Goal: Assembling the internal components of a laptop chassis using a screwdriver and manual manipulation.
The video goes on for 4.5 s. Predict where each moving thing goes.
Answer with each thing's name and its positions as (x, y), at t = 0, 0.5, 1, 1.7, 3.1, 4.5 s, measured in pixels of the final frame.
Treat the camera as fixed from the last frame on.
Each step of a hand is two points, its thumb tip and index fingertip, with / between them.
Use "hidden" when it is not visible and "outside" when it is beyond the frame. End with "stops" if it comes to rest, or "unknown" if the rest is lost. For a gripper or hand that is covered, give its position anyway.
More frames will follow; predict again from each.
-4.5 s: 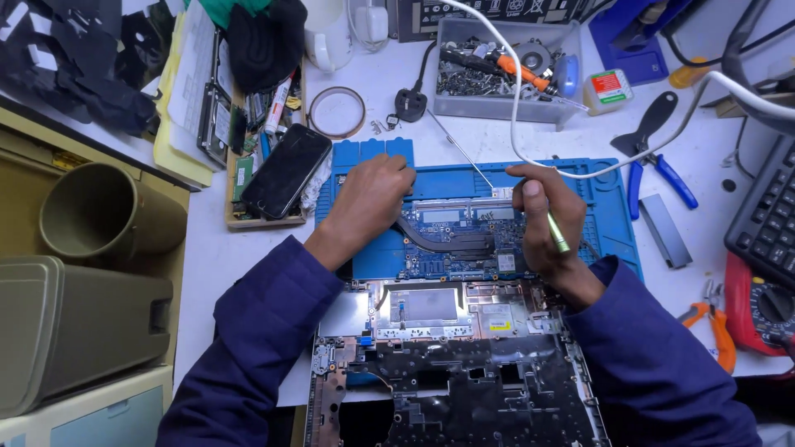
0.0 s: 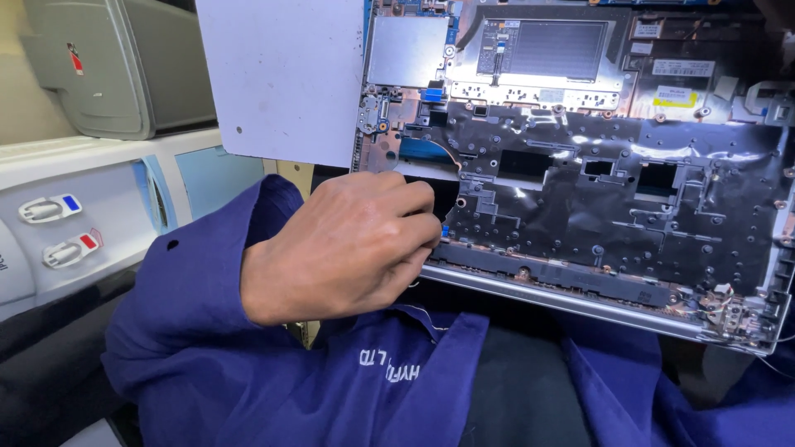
green-handled precision screwdriver: hidden hidden outside (369, 257) (354, 254) (393, 254)
left hand: (428, 244)/(412, 248) (422, 242)/(403, 253) (397, 310)/(401, 235) (378, 278)/(380, 265) (352, 270)/(370, 251) (354, 236)/(362, 239)

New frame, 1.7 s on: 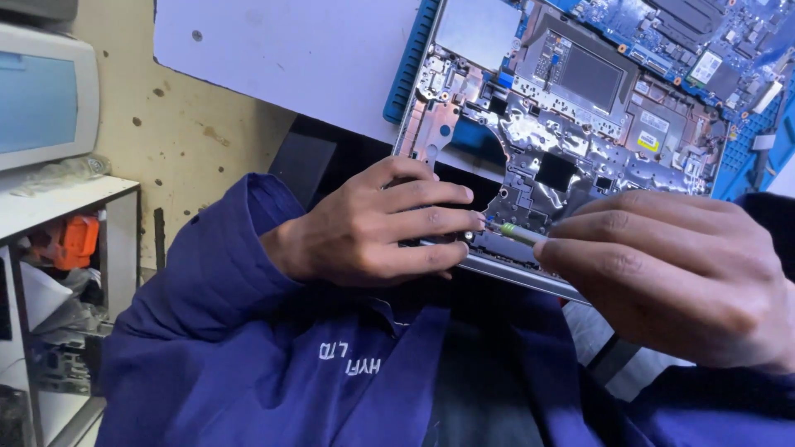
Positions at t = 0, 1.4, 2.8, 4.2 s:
green-handled precision screwdriver: (522, 235) (487, 231) (489, 236) (468, 241)
left hand: (467, 262)/(462, 248) (451, 251)/(452, 232) (441, 213)/(447, 218) (440, 211)/(444, 218)
right hand: (545, 270)/(538, 252) (526, 249)/(503, 244) (480, 254)/(561, 262) (479, 247)/(505, 255)

